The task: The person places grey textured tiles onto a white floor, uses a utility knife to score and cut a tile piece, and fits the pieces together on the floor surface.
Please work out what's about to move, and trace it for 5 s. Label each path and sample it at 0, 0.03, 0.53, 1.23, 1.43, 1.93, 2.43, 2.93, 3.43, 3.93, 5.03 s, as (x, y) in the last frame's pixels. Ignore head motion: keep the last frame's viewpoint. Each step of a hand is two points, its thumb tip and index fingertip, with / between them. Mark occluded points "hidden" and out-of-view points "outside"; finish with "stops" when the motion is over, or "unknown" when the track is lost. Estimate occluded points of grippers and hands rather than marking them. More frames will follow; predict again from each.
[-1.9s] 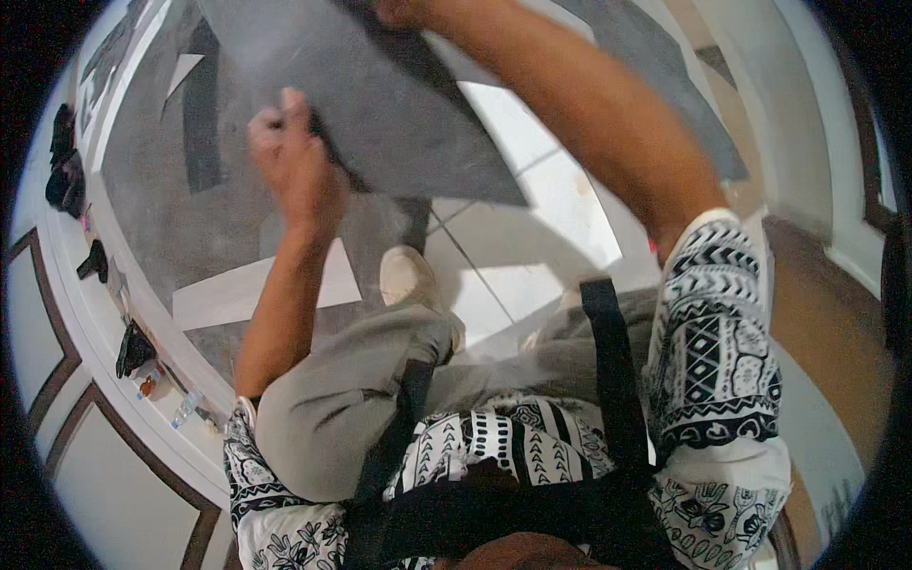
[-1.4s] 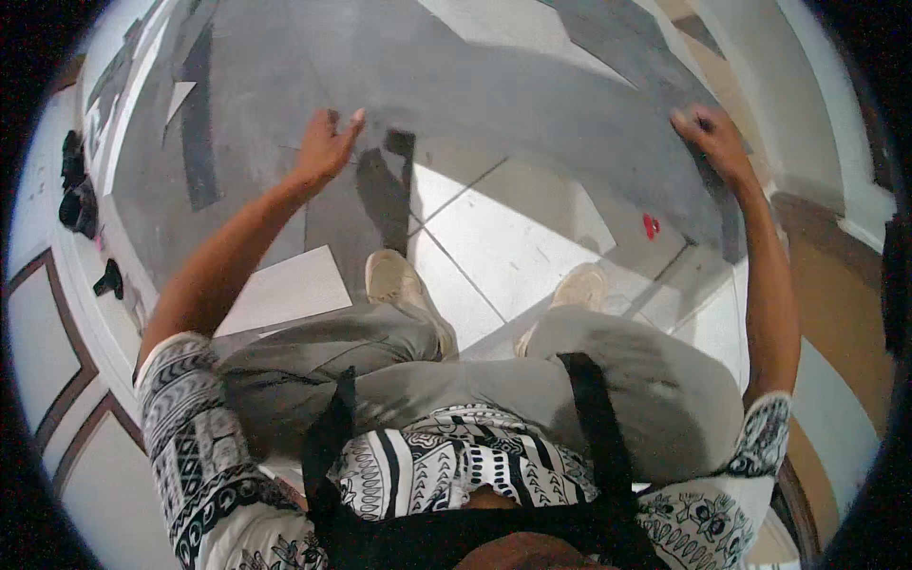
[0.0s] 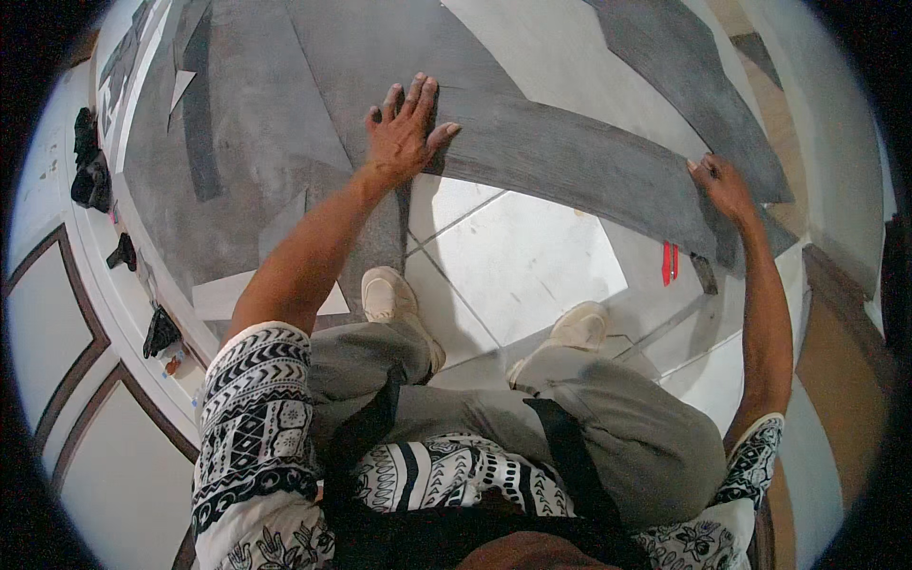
long grey textured plank tile: (584, 164) (586, 164) (600, 166) (600, 166) (600, 166) (600, 166) (602, 161) (618, 185) (632, 200) (636, 186) (713, 232)
red utility knife: (668, 261) (668, 261) (662, 252) (722, 257) (709, 281) (712, 321) (724, 195) (748, 224) (753, 254) (742, 235) (665, 163)
dark grey triangular tile piece: (470, 67) (470, 67) (470, 67) (470, 67) (470, 67) (470, 67) (470, 67) (470, 67) (470, 67) (437, 42) (610, 115)
small dark flat rectangular strip: (704, 274) (704, 274) (704, 274) (704, 274) (696, 260) (710, 300) (712, 309) stops
left hand: (453, 127)/(432, 82) (452, 127)/(431, 82) (423, 127)/(401, 84) (456, 152)/(413, 101) (465, 188)/(427, 106) (460, 187)/(438, 97) (460, 187)/(447, 80) (462, 159)/(445, 79) (492, 83)/(442, 78) (484, 49)/(476, 68) (608, 170)/(604, 157)
right hand: (691, 166)/(707, 161) (691, 166)/(706, 159) (665, 232)/(679, 227) (703, 256)/(719, 251) (702, 272)/(719, 274) (702, 313)/(714, 315) (724, 198)/(729, 171) (739, 222)/(743, 212) (748, 253)/(753, 236) (732, 235)/(743, 219) (615, 161)/(628, 152)

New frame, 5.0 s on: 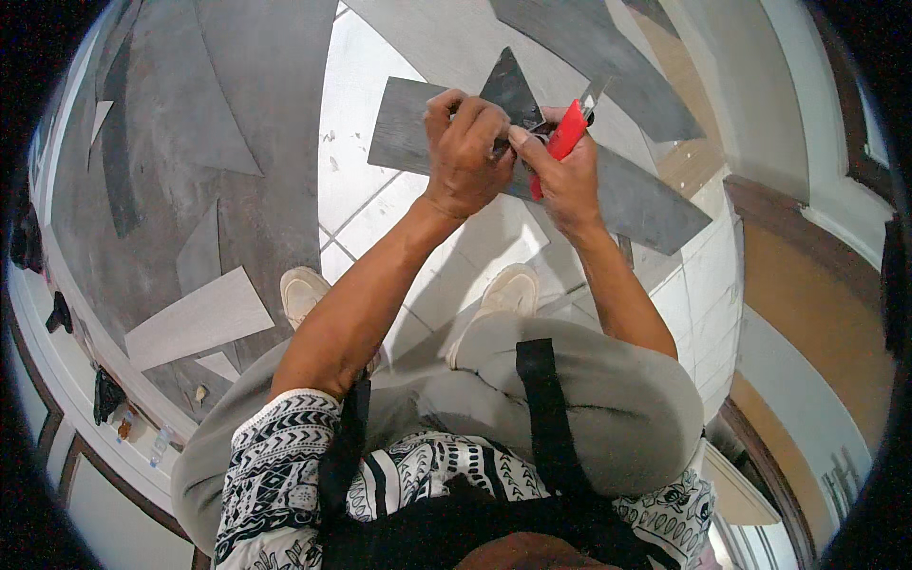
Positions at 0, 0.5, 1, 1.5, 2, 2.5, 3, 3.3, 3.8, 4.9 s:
red utility knife: (567, 131) (588, 141) (595, 184) (586, 171) (609, 166) (607, 137) (603, 153) (583, 156) (616, 175) (629, 191)
dark grey triangular tile piece: (509, 93) (520, 135) (588, 155) (617, 168) (649, 180) (650, 173) (624, 165) (622, 180) (665, 206) (622, 189)
left hand: (508, 141)/(504, 129) (529, 149)/(514, 121) (559, 155)/(558, 150) (577, 167)/(569, 164) (594, 171)/(586, 167) (592, 155)/(581, 149) (576, 139)/(576, 141) (579, 156)/(570, 170) (593, 173)/(577, 183) (577, 167)/(575, 181)
right hand: (515, 133)/(527, 121) (554, 136)/(555, 137) (591, 188)/(602, 174) (589, 185)/(593, 163) (609, 172)/(617, 154) (602, 137)/(614, 121) (606, 163)/(616, 145) (577, 169)/(591, 148) (613, 185)/(622, 160) (614, 167)/(609, 166)

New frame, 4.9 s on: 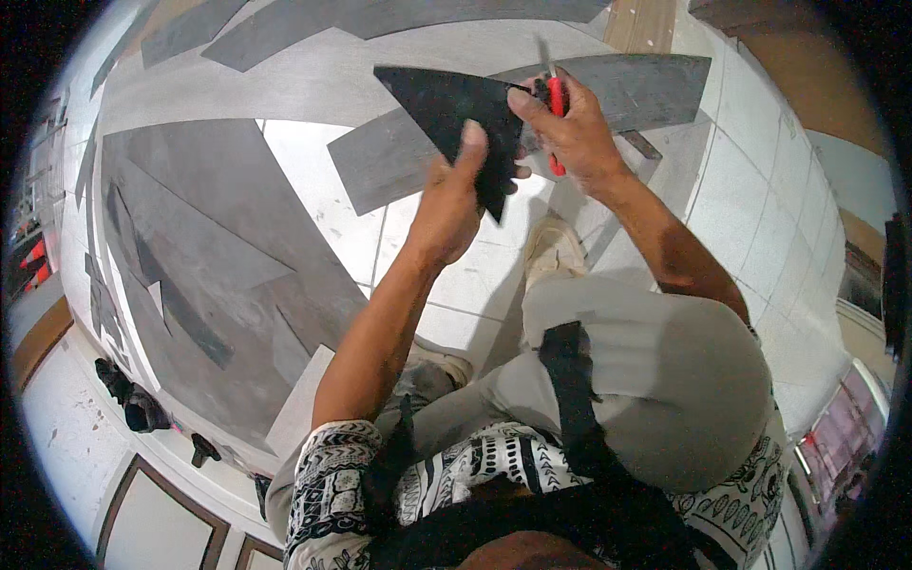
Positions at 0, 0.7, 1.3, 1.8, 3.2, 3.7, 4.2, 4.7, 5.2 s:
red utility knife: (556, 103) (585, 184) (576, 239) (591, 216) (568, 227) (563, 231) (653, 169) (539, 175) (559, 166)
dark grey triangular tile piece: (463, 121) (532, 257) (530, 263) (527, 268) (520, 267) (519, 265) (502, 281) (508, 228) (525, 219)
left hand: (473, 126)/(503, 133) (527, 261)/(495, 256) (530, 259)/(494, 266) (522, 269)/(499, 268) (519, 257)/(493, 266) (522, 254)/(491, 264) (505, 276)/(472, 280) (491, 186)/(478, 223) (512, 201)/(509, 221)
right hand: (514, 95)/(522, 97) (574, 193)/(586, 194) (559, 250)/(575, 230) (578, 213)/(594, 207) (554, 234)/(572, 220) (543, 241)/(571, 227) (633, 170)/(646, 185) (510, 196)/(519, 176) (528, 190)/(538, 182)

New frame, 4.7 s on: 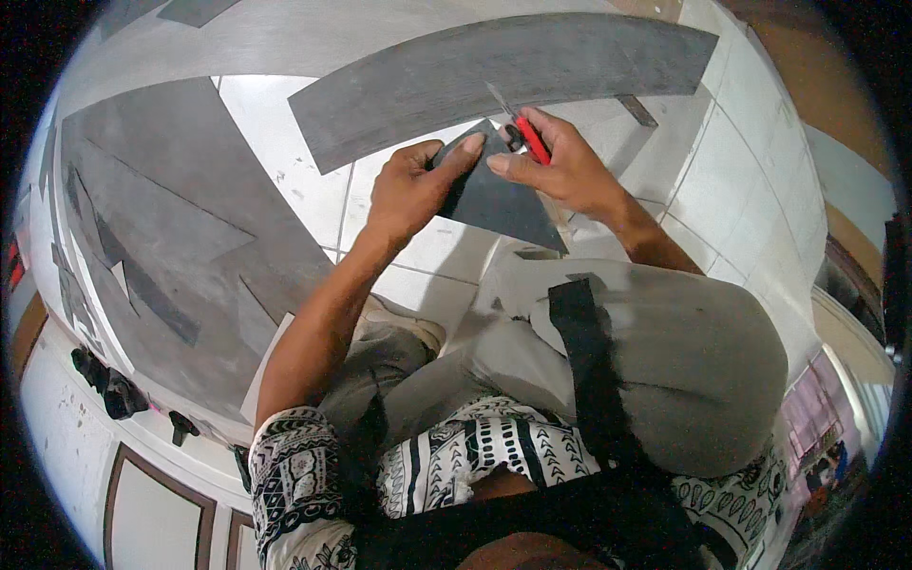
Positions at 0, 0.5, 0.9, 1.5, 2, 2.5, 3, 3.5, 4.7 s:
red utility knife: (530, 137) (552, 127) (569, 132) (708, 150) (442, 351) (418, 398) (454, 401) (460, 414) (486, 398)
dark grey triangular tile piece: (492, 192) (510, 183) (489, 109) (567, 150) (280, 383) (354, 452) (382, 449) (390, 444) (329, 442)
left hand: (475, 146)/(457, 184) (498, 164)/(492, 184) (480, 112)/(479, 97) (639, 101)/(590, 91) (211, 365)/(280, 303) (313, 422)/(333, 400) (346, 426)/(366, 398) (352, 431)/(367, 401) (339, 472)/(355, 431)
right hand: (496, 158)/(507, 136) (516, 152)/(526, 143) (529, 119)/(543, 125) (734, 159)/(704, 141) (467, 355)/(533, 284) (413, 414)/(427, 385) (450, 408)/(481, 392) (465, 418)/(488, 405) (494, 392)/(456, 379)

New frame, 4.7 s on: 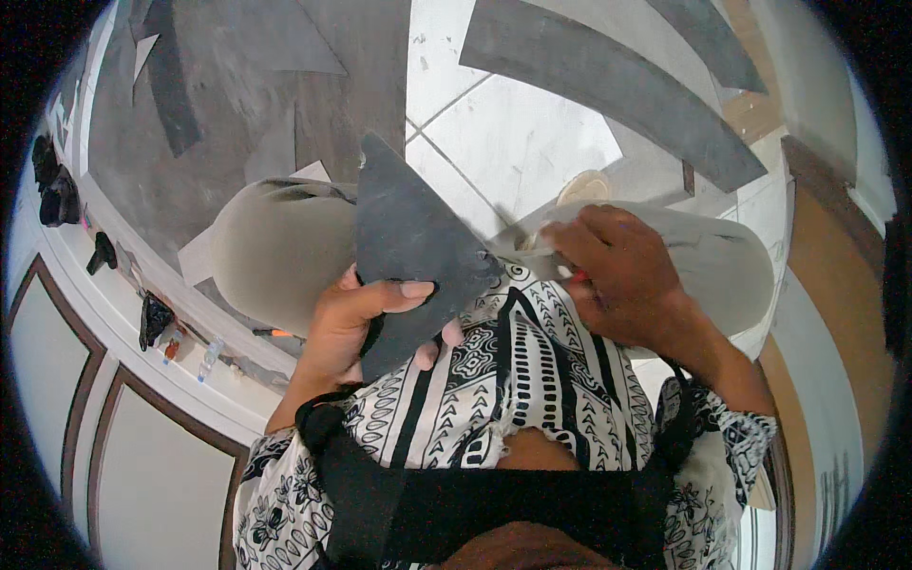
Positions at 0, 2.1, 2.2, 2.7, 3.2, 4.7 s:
red utility knife: (567, 268) (538, 247) (529, 231) (633, 142) (537, 262) (605, 200)
dark grey triangular tile piece: (413, 249) (428, 240) (415, 232) (430, 259) (415, 258) (416, 245)
left hand: (419, 278)/(436, 253) (453, 282)/(450, 260) (448, 276)/(446, 255) (444, 308)/(442, 261) (435, 297)/(435, 258) (438, 284)/(432, 255)
right hand: (568, 269)/(559, 241) (540, 232)/(545, 224) (533, 216)/(540, 209) (614, 142)/(599, 103) (541, 258)/(540, 241) (596, 204)/(598, 189)

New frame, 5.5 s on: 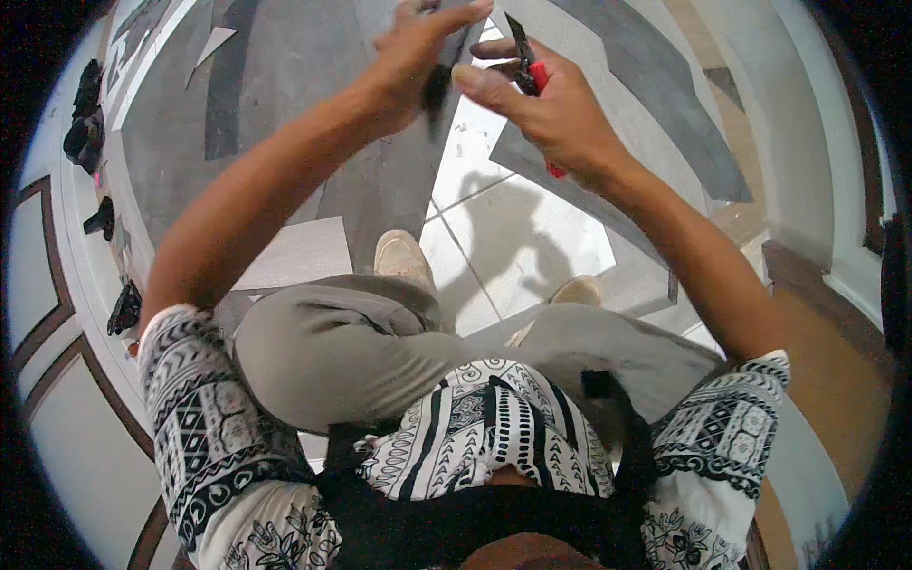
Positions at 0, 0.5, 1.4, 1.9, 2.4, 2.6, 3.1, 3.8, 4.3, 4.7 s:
long grey textured plank tile: (606, 211) (612, 188) (638, 242) (638, 242) (638, 242) (638, 242) (652, 256) (642, 227) (637, 203) (641, 179)
red utility knife: (536, 78) (642, 104) (574, 93) (577, 73) (584, 71) (584, 77) (693, 260) (696, 196) (688, 174) (693, 152)
dark grey triangular tile piece: (445, 68) (585, 46) (529, 58) (534, 21) (543, 9) (540, 18) (542, 46) stops
left hand: (471, 3)/(453, 1) (534, 118)/(523, 72) (491, 177)/(492, 121) (512, 58)/(514, 16) (518, 42)/outside (526, 34)/outside (533, 208)/(541, 129) (513, 168)/(501, 109) (505, 138)/(491, 75) (504, 135)/(496, 73)
right hand: (466, 83)/(476, 81) (612, 86)/(619, 74) (552, 108)/(571, 61) (548, 79)/(567, 41) (557, 67)/(570, 29) (561, 75)/(570, 39) (688, 257)/(698, 228) (678, 194)/(688, 196) (672, 171)/(682, 171) (674, 150)/(683, 146)

